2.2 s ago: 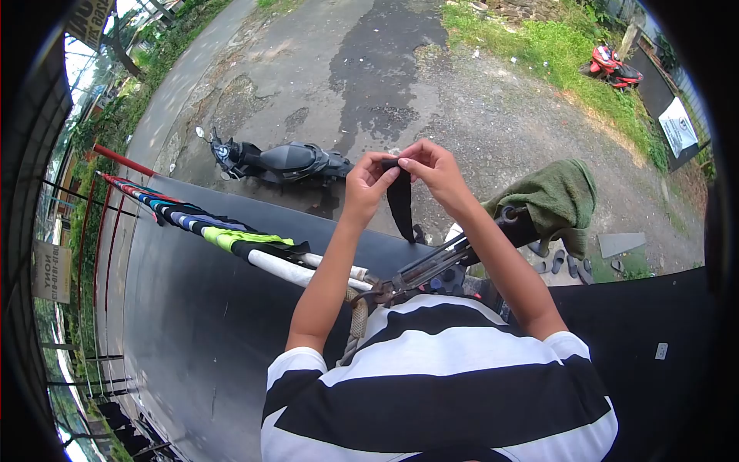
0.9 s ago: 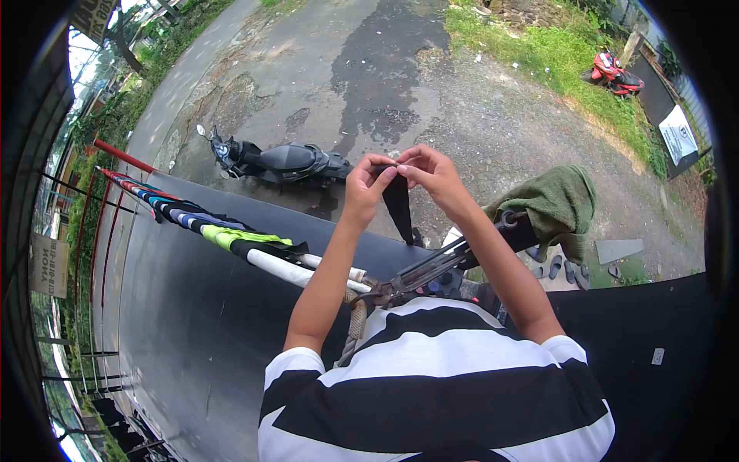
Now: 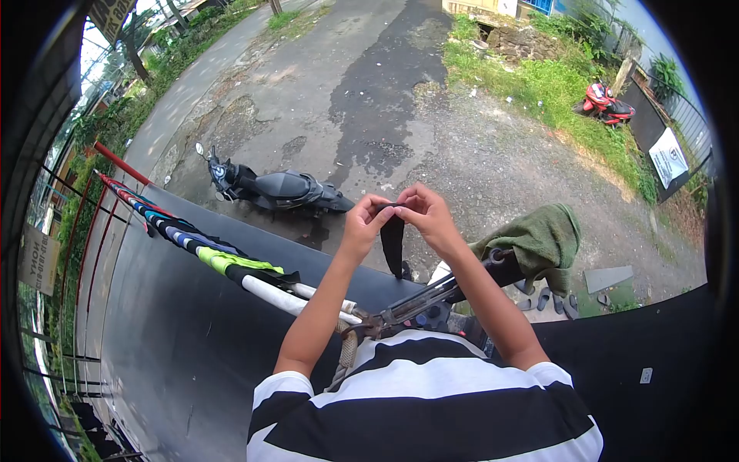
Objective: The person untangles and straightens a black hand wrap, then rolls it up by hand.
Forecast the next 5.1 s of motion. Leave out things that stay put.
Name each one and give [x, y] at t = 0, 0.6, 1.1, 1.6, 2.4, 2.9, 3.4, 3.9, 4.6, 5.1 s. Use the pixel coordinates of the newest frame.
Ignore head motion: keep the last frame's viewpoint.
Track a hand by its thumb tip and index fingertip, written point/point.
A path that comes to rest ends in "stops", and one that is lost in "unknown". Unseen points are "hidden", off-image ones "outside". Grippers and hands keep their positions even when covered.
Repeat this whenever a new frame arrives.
right hand: [397, 209]/[401, 202] [397, 206]/[400, 203] [398, 204]/[398, 202] [403, 202]/[396, 194] [399, 205]/[400, 202] [399, 202]/[401, 201] [399, 205]/[399, 202] [399, 203]/[399, 203] [403, 199]/[399, 201] [409, 189]/[396, 188]

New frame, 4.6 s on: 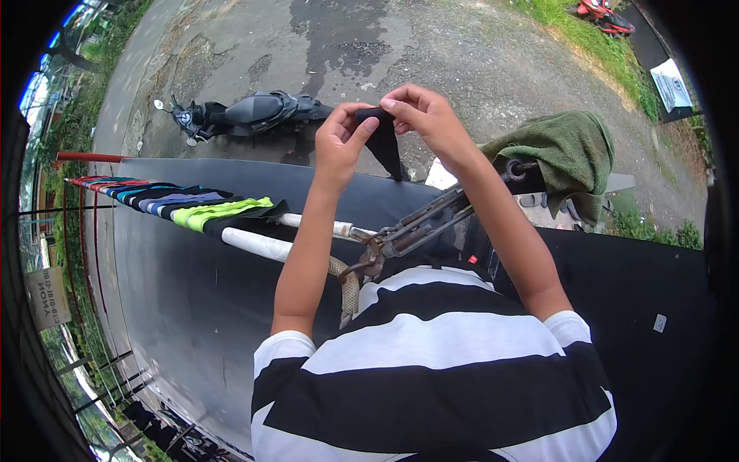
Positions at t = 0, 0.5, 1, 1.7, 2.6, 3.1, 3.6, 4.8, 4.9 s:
right hand: [388, 104]/[383, 107] [395, 91]/[377, 90] [383, 111]/[377, 104] [382, 111]/[382, 109] stops

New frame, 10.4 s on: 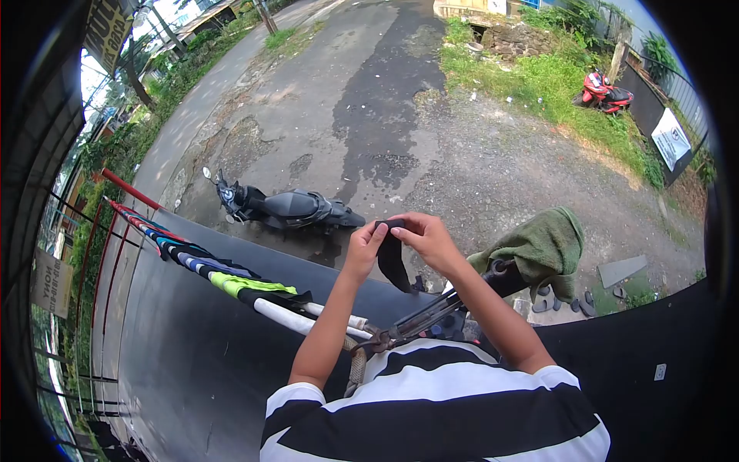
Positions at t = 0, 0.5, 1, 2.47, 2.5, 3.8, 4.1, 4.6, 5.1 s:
right hand: [395, 231]/[388, 223] [398, 226]/[397, 218] [393, 229]/[398, 225] [399, 220]/[398, 220] stops

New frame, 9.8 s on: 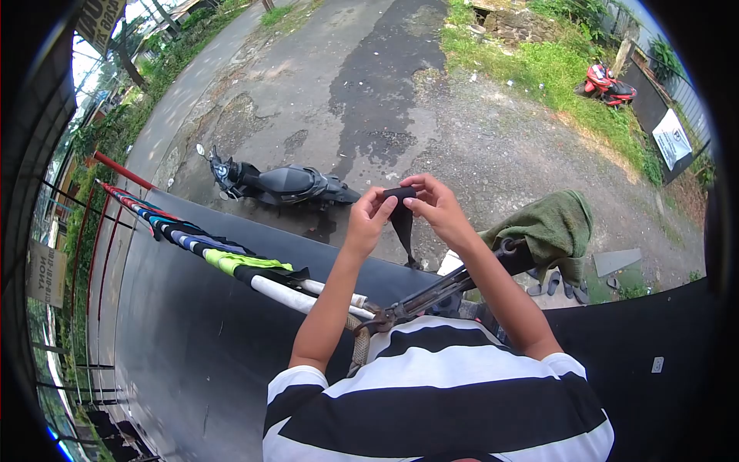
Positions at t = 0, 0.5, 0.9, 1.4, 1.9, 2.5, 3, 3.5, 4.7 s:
left hand: [393, 201]/[394, 194] [396, 202]/[394, 192] [397, 200]/[395, 188] [395, 198]/[395, 188] [396, 202]/[395, 193] [397, 201]/[394, 190] [396, 200]/[391, 187] [397, 200]/[393, 185] [408, 209]/[407, 198]
right hand: [408, 197]/[404, 186] [409, 194]/[406, 186] [410, 193]/[407, 187] [408, 194]/[407, 186] [406, 197]/[406, 189] [405, 197]/[404, 190] [406, 197]/[404, 193] [406, 196]/[405, 190] [431, 175]/[412, 164]

